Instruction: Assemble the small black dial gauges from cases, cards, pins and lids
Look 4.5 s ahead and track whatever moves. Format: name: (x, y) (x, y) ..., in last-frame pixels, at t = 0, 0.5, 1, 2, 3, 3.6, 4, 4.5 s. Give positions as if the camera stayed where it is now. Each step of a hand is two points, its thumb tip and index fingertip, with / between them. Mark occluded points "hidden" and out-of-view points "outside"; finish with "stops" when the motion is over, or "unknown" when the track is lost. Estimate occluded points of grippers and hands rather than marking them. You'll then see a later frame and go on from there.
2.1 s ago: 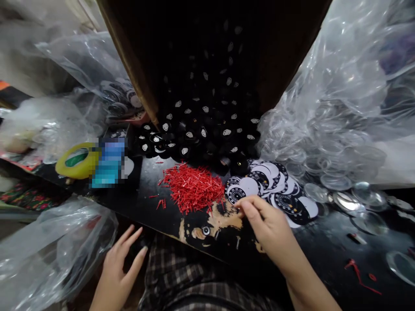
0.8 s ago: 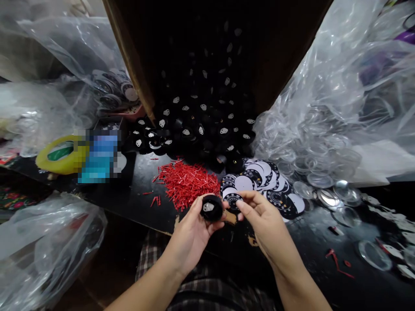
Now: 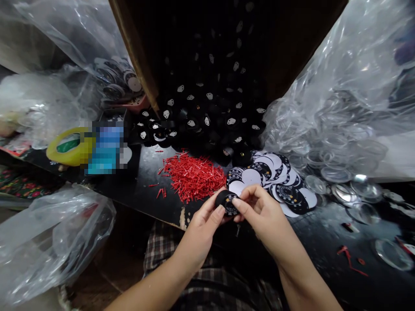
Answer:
black round gauge case: (226, 203) (226, 213) (201, 209) (217, 197) (225, 203) (221, 197) (249, 214) (248, 208)
printed dial card: (230, 205) (215, 207) (202, 209) (217, 197) hidden hidden (249, 215) (248, 208)
left hand: (224, 205)/(226, 189) (227, 223)/(233, 202) (203, 211)/(202, 197) (217, 199)/(214, 183) (225, 212)/(227, 196) (223, 198)/(224, 190) (243, 207)/(242, 195) (238, 199)/(247, 197)
right hand: (234, 199)/(240, 202) (232, 212)/(239, 211) (229, 196)/(231, 201) (233, 209)/(232, 216) (233, 211)/(237, 226) (234, 201)/(231, 204) (317, 184)/(319, 172) (268, 206)/(258, 194)

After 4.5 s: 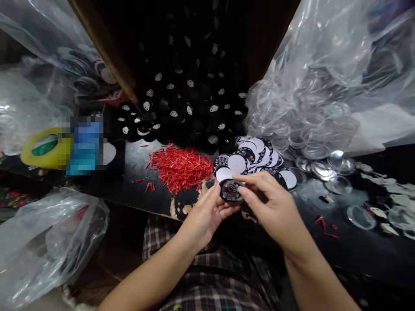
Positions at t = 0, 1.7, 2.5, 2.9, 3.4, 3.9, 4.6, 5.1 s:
black round gauge case: hidden hidden (194, 184) (198, 192) (210, 188) (207, 203) (189, 190) (189, 190)
printed dial card: hidden hidden (211, 184) (215, 185) (213, 189) (210, 205) (190, 191) (190, 190)
left hand: (222, 185)/(231, 182) (224, 125)/(221, 118) (182, 176)/(194, 173) (185, 187)/(197, 179) (208, 190)/(211, 176) (209, 208)/(211, 191) (191, 191)/(192, 181) (190, 192)/(190, 182)

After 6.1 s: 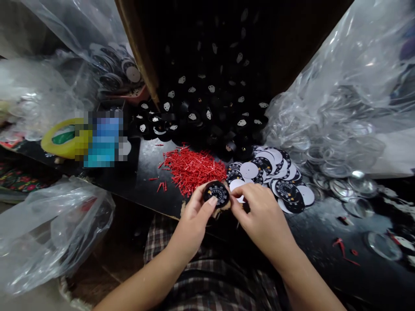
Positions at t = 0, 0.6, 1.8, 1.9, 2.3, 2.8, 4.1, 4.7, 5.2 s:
black round gauge case: (216, 194) (223, 191) (228, 191) (230, 191) (241, 198) (255, 198) hidden hidden hidden
printed dial card: (217, 195) (225, 194) hidden hidden (243, 202) (256, 198) hidden hidden hidden
red pointer pin: hidden (224, 197) hidden hidden hidden (256, 198) hidden hidden hidden
printed dial card: hidden hidden hidden hidden hidden hidden hidden (247, 177) (238, 191)
left hand: (215, 195)/(215, 183) (228, 199)/(227, 187) (230, 198)/(230, 182) (229, 195)/(229, 184) (241, 201)/(236, 186) (250, 193)/(253, 191) (213, 159)/(224, 148) (209, 177)/(213, 174) (210, 182)/(215, 173)
right hand: (233, 197)/(233, 201) (234, 199)/(233, 206) (237, 199)/(233, 202) (239, 197)/(235, 202) (303, 184)/(296, 182) (308, 183)/(299, 172) (218, 200)/(218, 210) (250, 177)/(249, 177) (241, 190)/(238, 180)

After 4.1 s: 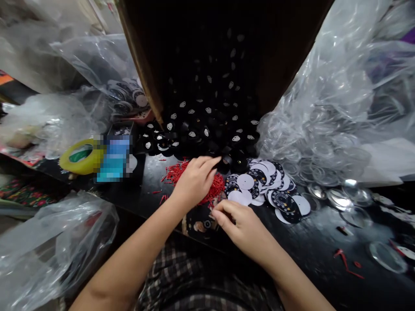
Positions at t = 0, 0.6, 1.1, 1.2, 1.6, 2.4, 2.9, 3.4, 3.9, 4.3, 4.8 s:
black round gauge case: hidden (209, 196) (213, 199) (222, 200) (226, 204) (198, 210) (206, 203) (218, 201) (220, 206) (222, 209) (223, 201)
printed dial card: hidden (243, 190) (235, 203) (228, 204) (229, 206) (199, 210) (207, 203) (219, 202) hidden hidden hidden
left hand: (211, 174)/(220, 163) (207, 191)/(211, 187) (208, 195)/(213, 186) (216, 199)/(218, 187) (226, 207)/(228, 192) (200, 210)/(201, 202) (207, 203)/(209, 196) (222, 207)/(221, 195) (224, 213)/(222, 202) (224, 215)/(224, 200) (224, 206)/(226, 195)
right hand: (215, 211)/(216, 221) (245, 190)/(245, 189) (237, 202)/(234, 193) (235, 201)/(231, 194) (232, 201)/(238, 201) (221, 197)/(225, 201) (224, 207)/(226, 210) (225, 210)/(225, 217) (228, 214)/(230, 225) (230, 216)/(234, 230) (232, 207)/(229, 212)

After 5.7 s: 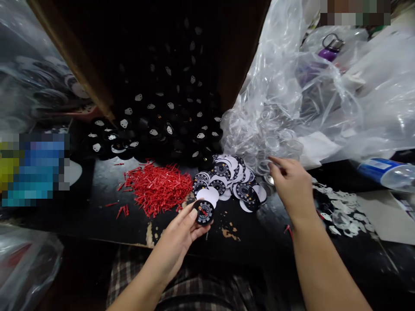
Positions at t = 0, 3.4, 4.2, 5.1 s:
black round gauge case: hidden hidden (164, 178) (185, 223)
left hand: (199, 206)/(206, 200) (167, 104)/(158, 101) (171, 186)/(166, 164) (177, 223)/(185, 213)
right hand: (269, 166)/(265, 159) (254, 219)/(242, 228) (208, 210)/(205, 215) (214, 199)/(215, 195)

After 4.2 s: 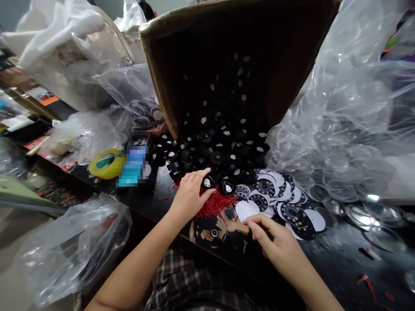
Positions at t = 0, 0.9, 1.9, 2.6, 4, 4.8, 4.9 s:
black round gauge case: (208, 182) (225, 225) (220, 220) (236, 225) (200, 223) (225, 217) (227, 217)
printed dial card: hidden (252, 211) (246, 221) (239, 227) (200, 223) (226, 218) (228, 219)
left hand: (213, 190)/(211, 170) (219, 223)/(225, 216) (214, 215)/(222, 209) (234, 224)/(236, 210) (201, 223)/(202, 213) (229, 221)/(228, 209) (230, 223)/(231, 210)
right hand: (249, 218)/(244, 224) (253, 211)/(254, 207) (252, 217)/(250, 216) (243, 220)/(247, 223) (223, 218)/(226, 221) (234, 225)/(234, 230) (234, 224)/(234, 229)

